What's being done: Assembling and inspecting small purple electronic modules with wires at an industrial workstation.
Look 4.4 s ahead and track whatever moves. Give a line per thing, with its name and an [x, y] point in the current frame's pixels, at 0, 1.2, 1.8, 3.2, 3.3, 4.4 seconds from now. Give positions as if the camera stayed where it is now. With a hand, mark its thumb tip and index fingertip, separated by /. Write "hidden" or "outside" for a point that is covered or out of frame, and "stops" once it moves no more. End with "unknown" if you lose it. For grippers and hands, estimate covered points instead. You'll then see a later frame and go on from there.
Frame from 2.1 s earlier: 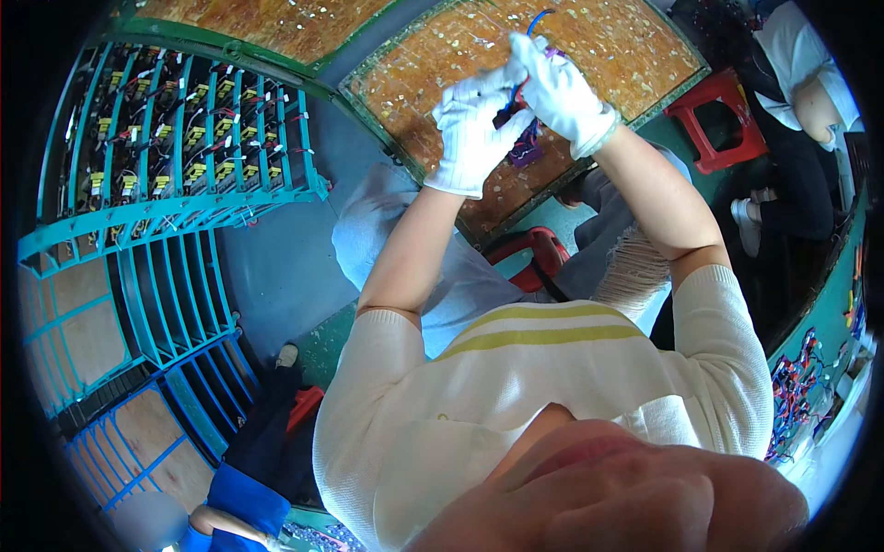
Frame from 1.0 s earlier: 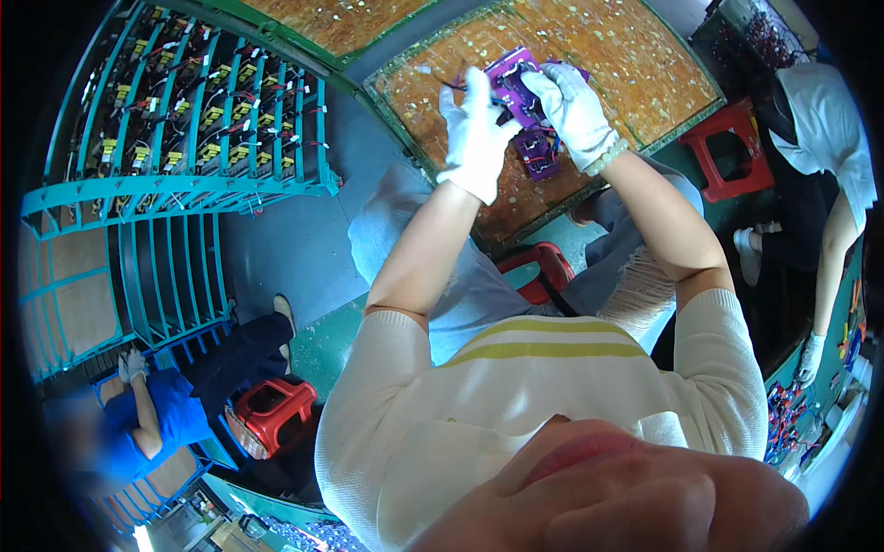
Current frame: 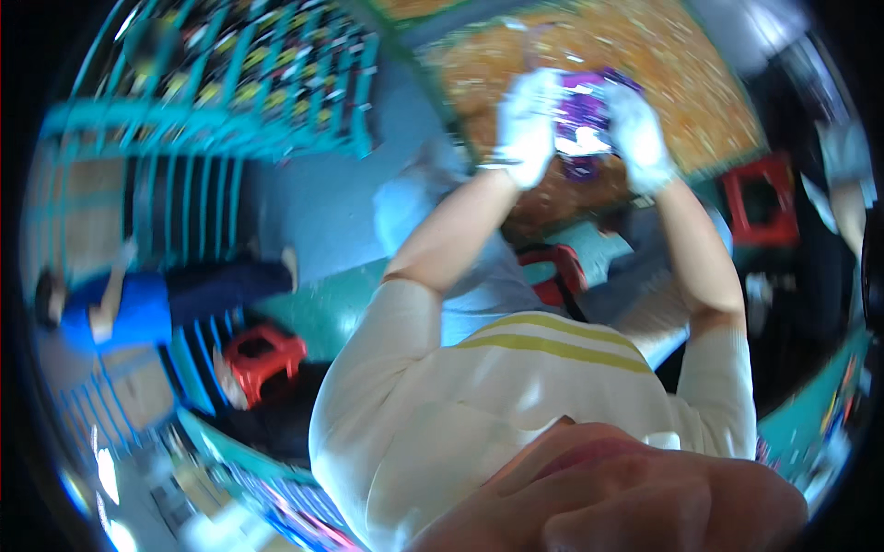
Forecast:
purple circuit module with wires: [583, 116] [594, 87] [595, 88] [600, 82] stops
left hand: [553, 84]/[567, 87] [586, 88]/[586, 89] [583, 86]/[580, 87] [589, 89]/[594, 84] [589, 89]/[593, 85] [585, 87]/[590, 77]
right hand: [611, 105]/[602, 94] [614, 98]/[622, 78] [614, 98]/[622, 79] [629, 94]/[627, 77] [629, 93]/[627, 77] [637, 93]/[631, 78]

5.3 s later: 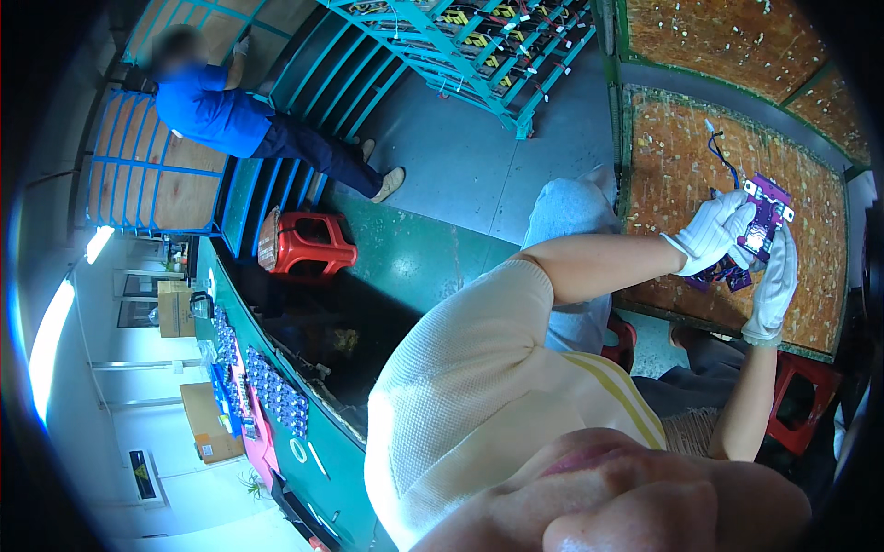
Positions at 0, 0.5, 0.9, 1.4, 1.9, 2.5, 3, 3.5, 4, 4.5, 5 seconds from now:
purple circuit module with wires: [762, 217] [762, 216] [764, 218] [763, 219] [762, 217] [763, 219] [761, 217] [756, 222] [730, 243] [729, 286] [758, 294]
right hand: [780, 243]/[781, 226] [780, 244]/[781, 227] [781, 243]/[782, 227] [779, 243]/[781, 227] [779, 243]/[780, 228] [777, 244]/[778, 228] [779, 252]/[775, 230] [783, 245]/[771, 229] [726, 276]/[752, 228] [744, 273]/[746, 273] [795, 286]/[806, 278]

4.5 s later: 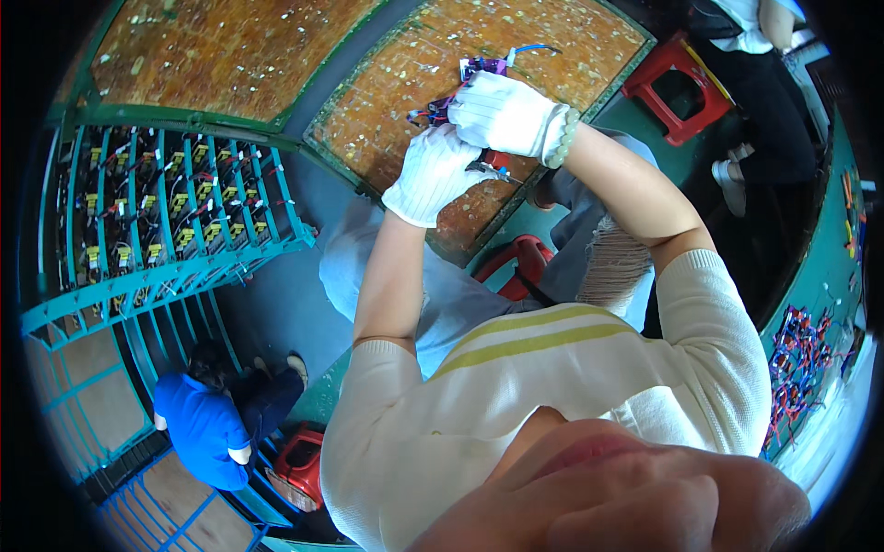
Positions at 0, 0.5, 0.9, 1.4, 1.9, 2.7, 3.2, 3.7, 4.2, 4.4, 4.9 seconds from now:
purple circuit module with wires: [483, 155] [501, 126] [812, 200] hidden hidden hidden hidden hidden hidden hidden hidden
purple circuit module with wires: hidden hidden [495, 114] [495, 114] [483, 133] [512, 84] [420, 88] [434, 148] [419, 106] [389, 109] [422, 103]
left hand: [493, 172]/[478, 154] [490, 144]/[496, 116] [510, 153]/[515, 122] [485, 146]/[474, 131] [485, 167]/[460, 158] [474, 137]/[447, 124] [440, 89]/[410, 59] [428, 134]/[440, 127] [374, 84]/[388, 72] [345, 96]/[364, 78] [375, 99]/[371, 71]
right hand: [475, 133]/[476, 130] [518, 74]/[517, 56] [820, 224]/[823, 211] [844, 231]/[851, 235] [504, 134]/[479, 118] [505, 35]/[509, 51] [496, 35]/[468, 63] [467, 92]/[449, 86] [459, 88]/[467, 69] [442, 72]/[452, 50] [426, 77]/[419, 73]

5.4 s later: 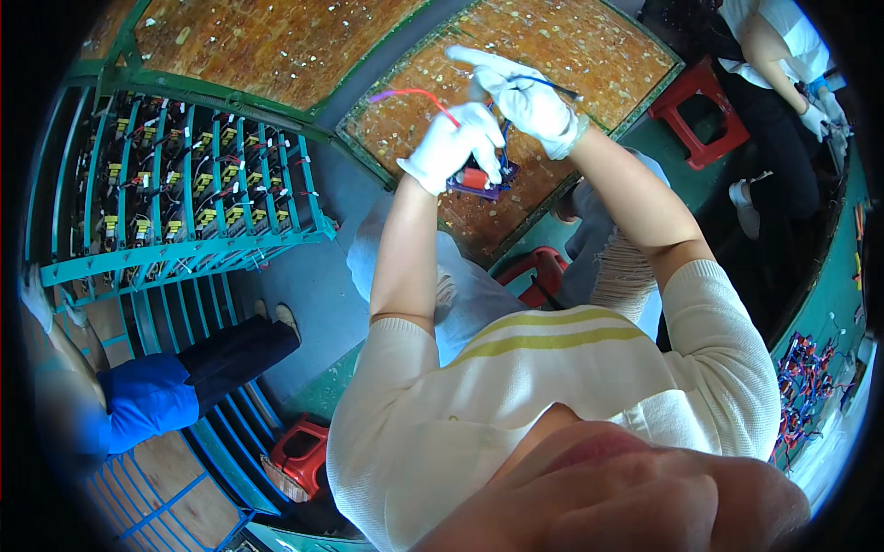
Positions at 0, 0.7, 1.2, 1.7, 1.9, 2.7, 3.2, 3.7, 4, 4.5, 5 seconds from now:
purple circuit module with wires: [477, 177] [515, 131] [501, 182] [466, 126] [486, 94] [489, 142] [478, 175] [489, 187] [495, 172] [461, 158] [469, 151]
left hand: [488, 117]/[494, 142] [526, 109]/[522, 83] [541, 144]/[529, 157] [430, 99]/[460, 95] [417, 97]/[438, 106] [434, 130]/[455, 128] [427, 169]/[438, 160] [426, 181]/[449, 188] [469, 180]/[483, 172] [482, 184]/[473, 163] [461, 180]/[463, 156]
right hand: [486, 85]/[460, 59] [513, 72]/[488, 77] [507, 90]/[476, 71] [488, 130]/[466, 101] [490, 86]/[490, 69] [511, 110]/[496, 102] [517, 130]/[499, 124] [522, 148]/[505, 136] [524, 134]/[515, 122] [501, 156]/[495, 141] [516, 140]/[502, 138]

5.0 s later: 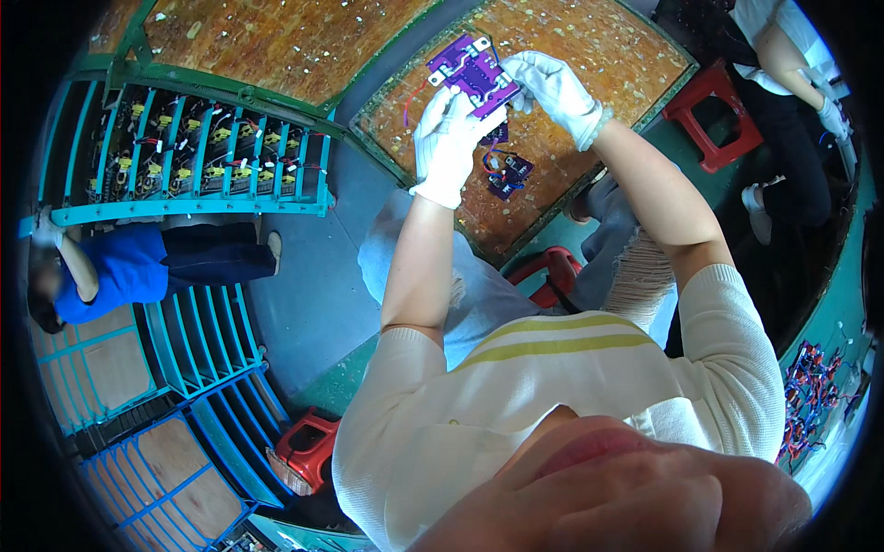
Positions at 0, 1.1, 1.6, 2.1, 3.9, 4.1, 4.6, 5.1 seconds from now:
purple circuit module with wires: [472, 77] [552, 65] [865, 293] [848, 326] stops
purple circuit module with wires: [507, 174] [507, 174] [507, 174] [507, 174] [488, 160] [492, 148] [478, 135] [488, 123]
left hand: [464, 100]/[467, 84] [461, 92]/[507, 97] [509, 138]/[489, 124] [499, 121]/[505, 140] [444, 99]/[457, 100] [427, 97]/[436, 88] [384, 93]/[407, 97] [405, 93]/[427, 92]
right hand: [518, 68]/[505, 70] [648, 85]/[631, 76] unknown

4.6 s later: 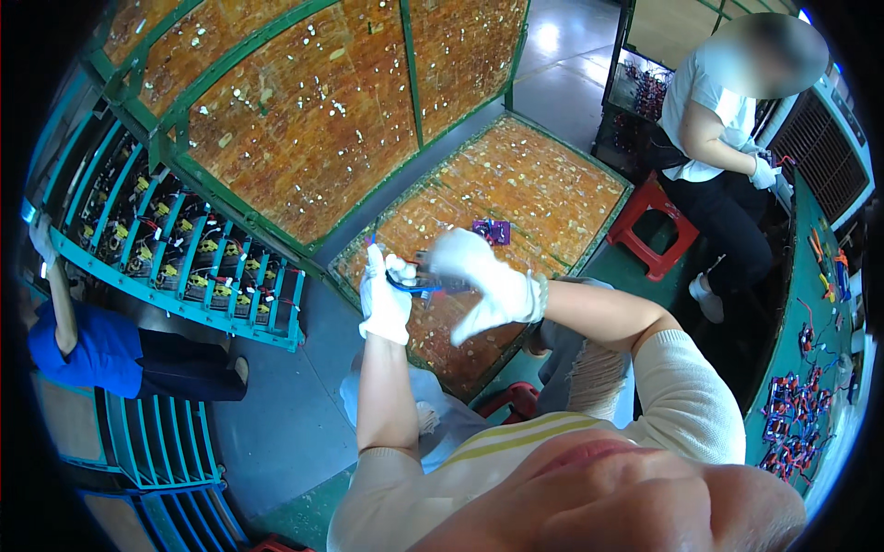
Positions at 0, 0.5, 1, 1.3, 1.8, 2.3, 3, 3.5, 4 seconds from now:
purple circuit module with wires: [439, 280] [454, 267] [445, 296] [467, 308] [456, 250] [458, 250] [490, 259] [523, 297] [472, 315]
left hand: [374, 246]/[392, 250] [394, 249]/[410, 249] [408, 248]/[416, 245] [452, 261]/[457, 245] [354, 258]/[361, 258] [327, 255]/[340, 260] [407, 234]/[414, 234] [481, 249]/[503, 256] [353, 263]/[384, 255]
right hand: [461, 303]/[447, 252] [455, 261]/[457, 229] [459, 302]/[444, 267] [462, 289]/[450, 275] [543, 175]/[533, 202] [563, 169]/[540, 210] [536, 202]/[528, 236] [525, 185]/[523, 223] [458, 263]/[450, 303]

